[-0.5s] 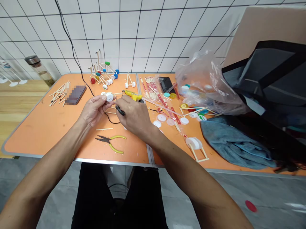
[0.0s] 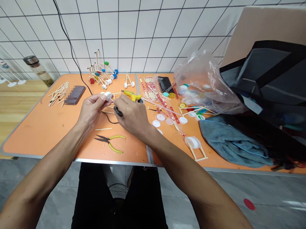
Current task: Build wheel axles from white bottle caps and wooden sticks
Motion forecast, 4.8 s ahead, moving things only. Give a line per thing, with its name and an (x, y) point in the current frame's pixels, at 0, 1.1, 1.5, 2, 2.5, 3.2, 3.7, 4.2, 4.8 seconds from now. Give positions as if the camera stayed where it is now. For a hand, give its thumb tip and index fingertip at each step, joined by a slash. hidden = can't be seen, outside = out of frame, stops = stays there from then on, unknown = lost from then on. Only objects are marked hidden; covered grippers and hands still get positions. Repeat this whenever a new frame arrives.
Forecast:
black-handled scissors: (116, 107) (117, 104) (120, 103) (121, 107) (121, 107) (121, 107) (115, 110) (121, 106) (122, 106)
right hand: (116, 107)/(112, 109) (115, 106)/(112, 108) (114, 103)/(114, 104) (113, 101)/(116, 104) (113, 102)/(115, 104) (112, 101)/(116, 104) (116, 105)/(111, 107) (113, 101)/(117, 103) (114, 101)/(116, 103)

